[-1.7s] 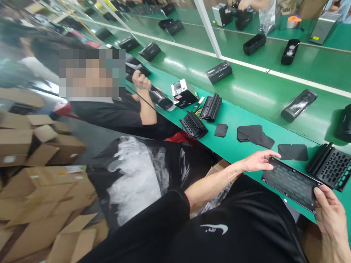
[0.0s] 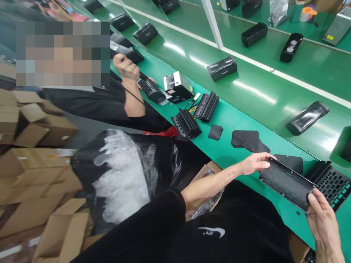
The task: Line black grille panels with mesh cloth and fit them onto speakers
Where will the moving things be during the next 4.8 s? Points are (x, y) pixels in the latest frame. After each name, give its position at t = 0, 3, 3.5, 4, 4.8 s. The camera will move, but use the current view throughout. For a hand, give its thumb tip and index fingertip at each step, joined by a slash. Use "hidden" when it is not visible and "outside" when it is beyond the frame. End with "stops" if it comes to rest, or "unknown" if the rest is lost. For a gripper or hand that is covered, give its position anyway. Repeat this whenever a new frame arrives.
black perforated grille panel: (287, 184) hidden hidden (270, 172) (282, 207)
black cylindrical speaker: (308, 118) hidden (264, 128) (293, 153) (295, 183)

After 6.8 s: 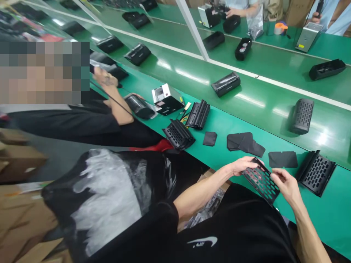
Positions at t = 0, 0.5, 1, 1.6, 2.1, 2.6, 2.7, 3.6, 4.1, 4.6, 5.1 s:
black perforated grille panel: (262, 180) (249, 174) (274, 175) (277, 181) (263, 170) (277, 187) (279, 188) (276, 191) (275, 192) (277, 193) (279, 193)
black mesh cloth piece: (283, 159) (278, 158) (273, 175) (276, 182) (311, 202) (276, 190) (278, 191) (277, 194) (277, 195) (279, 195) (282, 196)
left hand: (258, 166)/(262, 163) (241, 166)/(240, 164) unknown
right hand: (275, 172)/(276, 173) (281, 160)/(283, 163) (287, 183)/(290, 187) (291, 187)/(294, 191) (315, 201)/(320, 209) (285, 191)/(287, 189) (292, 193)/(295, 192) (295, 204)/(298, 204) (295, 201)/(297, 206) (298, 202)/(298, 208) unknown

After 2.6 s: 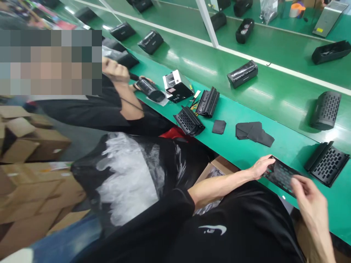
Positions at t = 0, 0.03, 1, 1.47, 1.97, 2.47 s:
black perforated grille panel: (282, 176) (285, 177) (285, 181) (286, 182) (288, 182) (294, 181)
black mesh cloth piece: (284, 177) (286, 178) (284, 181) (284, 182) (286, 182) (291, 181)
left hand: (276, 160)/(276, 162) (276, 160)/(276, 162) (274, 166)/(278, 160) (278, 163)/(277, 162) (279, 167)/(280, 161) (281, 171)/(283, 161)
right hand: (294, 178)/(295, 177) (301, 179)/(302, 180) (302, 191)/(304, 192) (303, 189)/(303, 194) (305, 189)/(305, 195) unknown

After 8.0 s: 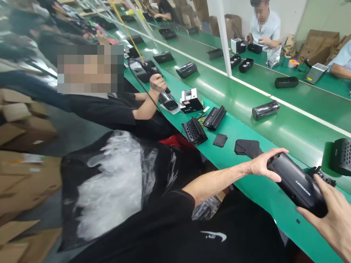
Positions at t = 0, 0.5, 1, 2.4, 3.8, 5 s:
black perforated grille panel: (291, 191) (292, 192) (276, 188) (302, 125) hidden hidden
black cylindrical speaker: (297, 184) (298, 185) (281, 183) (301, 126) hidden hidden
black perforated grille panel: hidden (320, 185) (320, 185) (320, 185) (247, 176) (252, 186)
black mesh cloth piece: hidden hidden hidden (259, 156) (259, 156) (250, 183)
left hand: (281, 183)/(289, 152) (274, 177)/(279, 153) (270, 168)/(270, 159) (270, 143)/(268, 144) (242, 168)/(244, 171) (246, 175)/(246, 174)
right hand: (302, 204)/(320, 176) (304, 211)/(323, 194) (297, 197)/(300, 192) (307, 137)/(299, 139) (260, 169)/(263, 171) (257, 181)/(258, 188)

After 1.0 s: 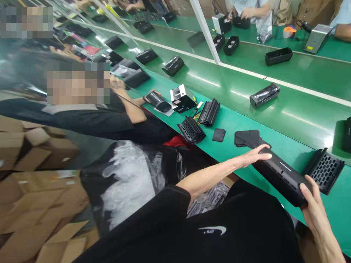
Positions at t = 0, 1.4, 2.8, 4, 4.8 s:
black perforated grille panel: (277, 181) (303, 106) hidden hidden hidden
black cylindrical speaker: (281, 175) (303, 108) hidden hidden hidden
black perforated grille panel: (325, 171) (325, 171) (251, 166) (258, 174) (260, 171)
black mesh cloth piece: hidden (260, 146) (260, 146) (255, 173) (255, 173)
left hand: (271, 158)/(271, 148) (270, 131)/(268, 132) (244, 160)/(247, 163) (249, 166)/(250, 164) (246, 161)/(246, 157)
right hand: (302, 184)/(306, 177) (310, 118)/(302, 121) (262, 159)/(267, 160) (261, 170)/(264, 176) (267, 168)/(273, 170)

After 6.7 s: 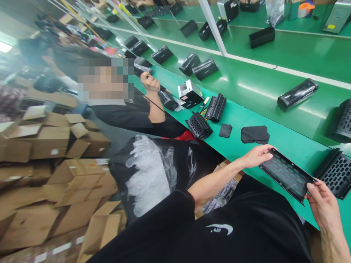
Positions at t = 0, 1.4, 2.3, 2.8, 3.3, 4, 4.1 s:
black perforated grille panel: (287, 175) (294, 154) (262, 133) (272, 127) (288, 144) (296, 144) (297, 142)
black mesh cloth piece: (287, 175) (294, 154) (262, 133) (273, 128) hidden hidden hidden
black cylindrical speaker: (298, 94) (298, 94) hidden hidden (324, 136) (320, 130) (322, 130)
left hand: (276, 156)/(278, 153) (272, 151)/(288, 145) (249, 131)/(267, 129) (255, 123)/(289, 123) (290, 143)/(308, 136) (302, 136)/(307, 119) (298, 128)/(301, 117)
right hand: (307, 184)/(311, 182) (310, 168)/(313, 170) unknown

